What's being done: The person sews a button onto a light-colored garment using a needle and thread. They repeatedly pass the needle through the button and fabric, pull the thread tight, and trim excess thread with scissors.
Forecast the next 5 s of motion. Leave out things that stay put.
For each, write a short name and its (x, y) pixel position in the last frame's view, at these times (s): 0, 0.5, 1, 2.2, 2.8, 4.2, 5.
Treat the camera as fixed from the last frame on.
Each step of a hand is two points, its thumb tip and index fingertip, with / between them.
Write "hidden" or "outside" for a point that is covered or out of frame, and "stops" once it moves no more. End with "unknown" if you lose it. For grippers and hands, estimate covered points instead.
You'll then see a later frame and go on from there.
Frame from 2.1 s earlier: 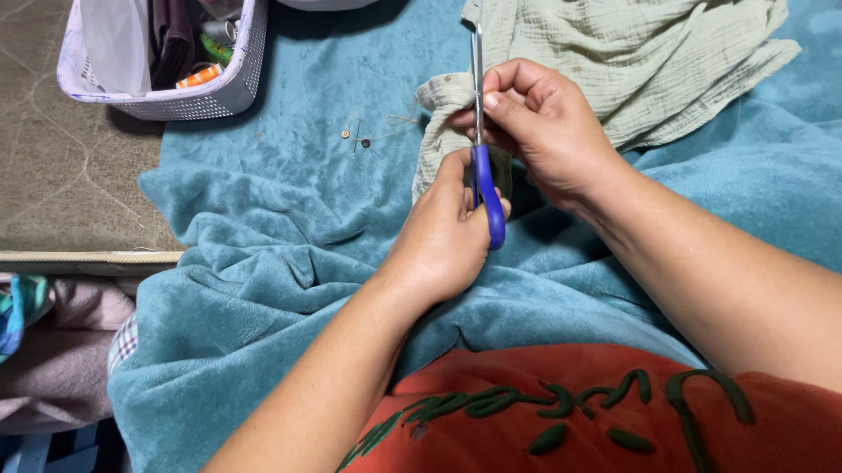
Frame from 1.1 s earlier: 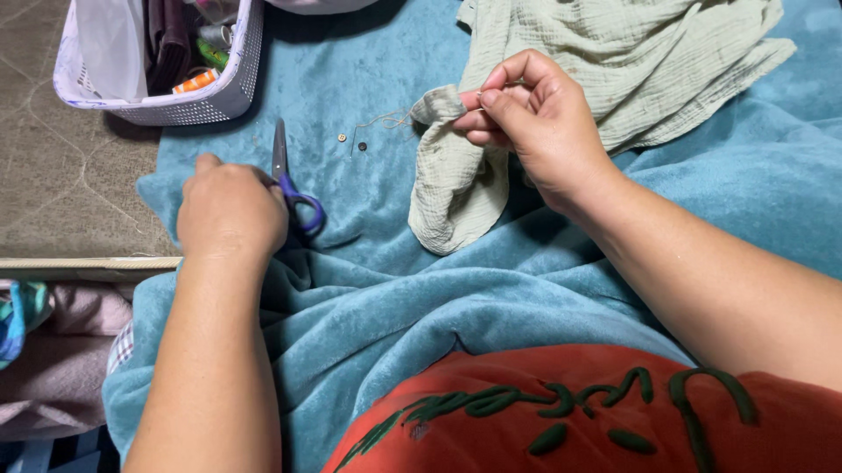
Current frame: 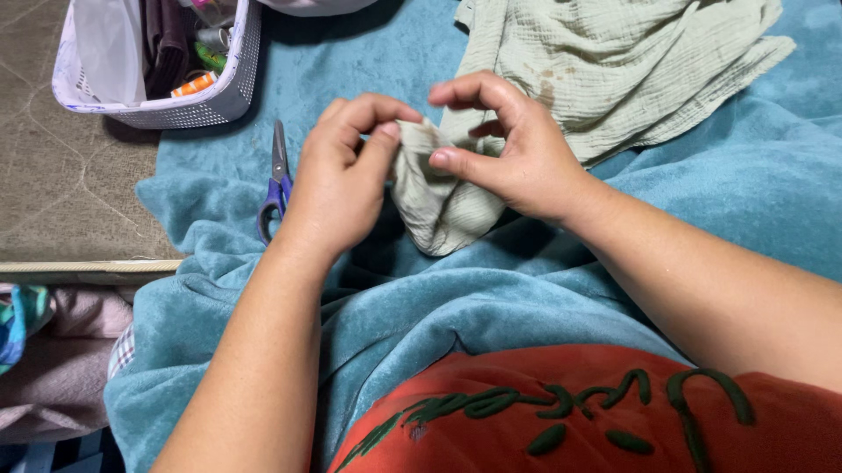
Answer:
small brown button: hidden hidden hidden hidden hidden (442, 205) (453, 120)
sewing needle with thread: hidden hidden hidden hidden hidden (363, 136) (338, 154)
left hand: (395, 129)/(409, 119) (391, 153)/(384, 132) (363, 151)/(358, 142) (437, 110)/(435, 111) (446, 122)/(443, 88) (356, 107)/(353, 110) (327, 154)/(333, 148)
right hand: (440, 159)/(437, 114) (458, 140)/(456, 141) (481, 102)/(473, 106) (462, 115)/(448, 119) (465, 118)/(457, 125) (451, 208)/(443, 200) (459, 120)/(454, 127)

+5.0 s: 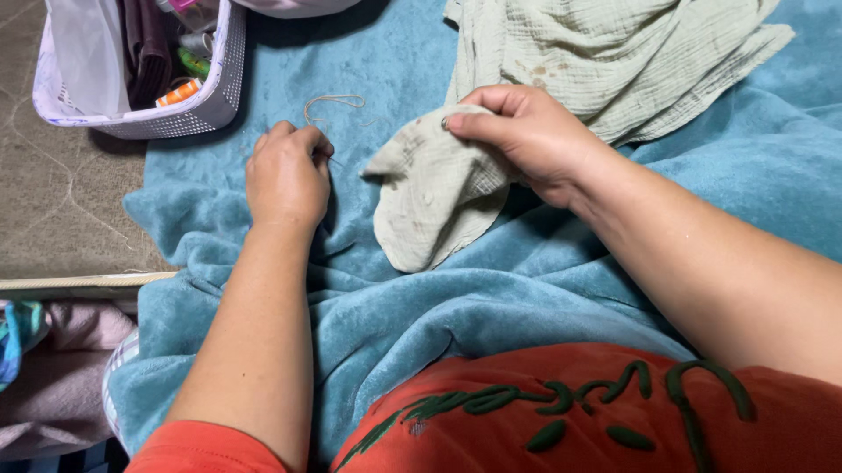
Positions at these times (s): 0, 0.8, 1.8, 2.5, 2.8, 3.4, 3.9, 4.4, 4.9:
small brown button: (446, 124) (451, 116) (442, 130) (460, 112) (455, 118) (461, 126) (457, 122) (447, 116) (457, 108)
sewing needle with thread: (331, 159) hidden (401, 104) hidden hidden hidden hidden hidden hidden
left hand: (321, 158)/(327, 152) (404, 99)/(403, 78) (388, 96)/(377, 52) (421, 131)/(435, 127) (416, 142)/(432, 140) (427, 150)/(438, 147) (428, 139)/(434, 126) (419, 113)/(420, 94) (402, 63)/(398, 57)
right hand: (452, 124)/(447, 131) (456, 114)/(458, 126) (454, 132)/(445, 118) (466, 106)/(462, 111) (460, 114)/(458, 123) (469, 119)/(450, 129) (465, 118)/(446, 127) (455, 116)/(457, 121) (462, 104)/(468, 120)

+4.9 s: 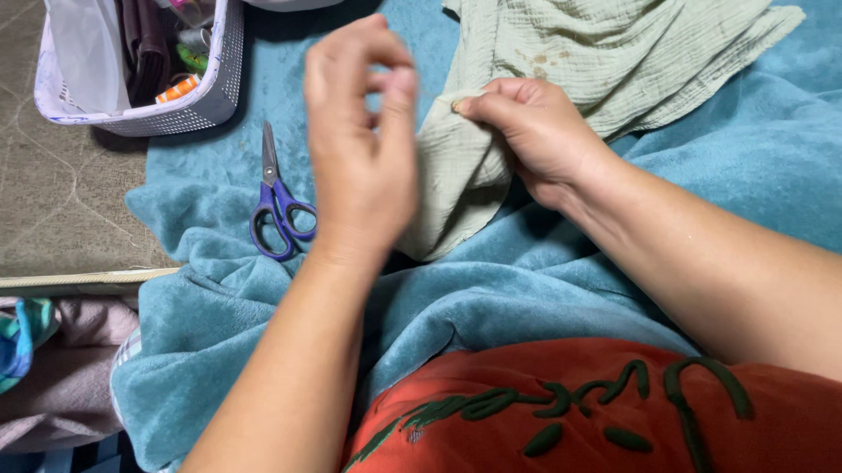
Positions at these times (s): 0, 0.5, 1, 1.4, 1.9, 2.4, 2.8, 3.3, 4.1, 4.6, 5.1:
small brown button: (457, 105) (476, 92) (456, 104) (445, 108) (446, 108) (441, 113) (439, 113) (441, 115) (446, 103) (448, 107) (442, 124)
left hand: (398, 59)/(394, 53) (182, 97)/(185, 92) (343, 134)/(333, 108) (416, 129)/(414, 125) (418, 133)/(416, 128) (420, 135)/(419, 129) (417, 131)/(413, 127) (416, 134)/(414, 130) (420, 129)/(419, 124) (423, 134)/(420, 128) (429, 134)/(420, 128)
right hand: (462, 101)/(468, 116) (484, 88)/(487, 100) (468, 103)/(467, 115) (466, 105)/(456, 106) (462, 107)/(453, 100) (460, 112)/(449, 104) (462, 107)/(451, 97) (463, 105)/(452, 93) (459, 108)/(450, 99) (460, 108)/(453, 99) (453, 122)/(443, 111)

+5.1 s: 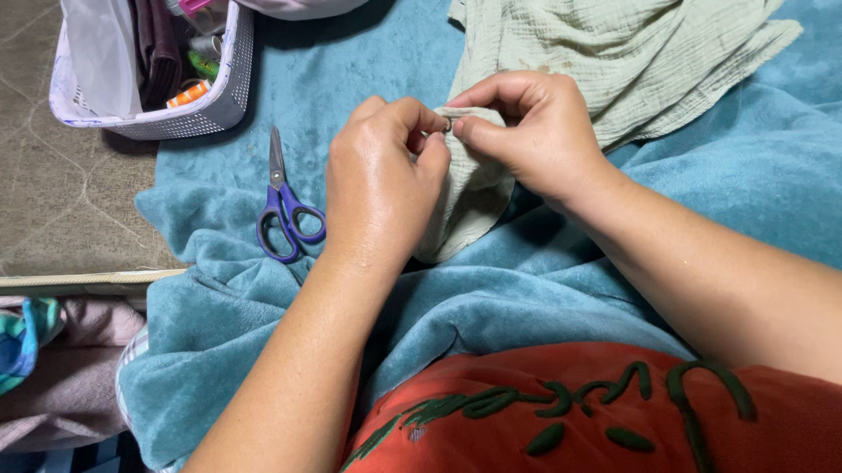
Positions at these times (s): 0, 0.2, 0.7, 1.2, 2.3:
small brown button: (449, 125) (449, 131) (451, 145) (443, 153) (458, 134)
sewing needle with thread: (445, 124) (443, 120) (439, 111) (400, 118) hidden
left hand: (436, 134)/(428, 129) (443, 122)/(412, 114) (434, 131)/(441, 135) (392, 119)/(399, 119) (218, 145)/(231, 147)
right hand: (460, 123)/(450, 112) (457, 125)/(447, 115) (458, 125)/(464, 87) (455, 139)/(447, 137) (467, 122)/(457, 127)

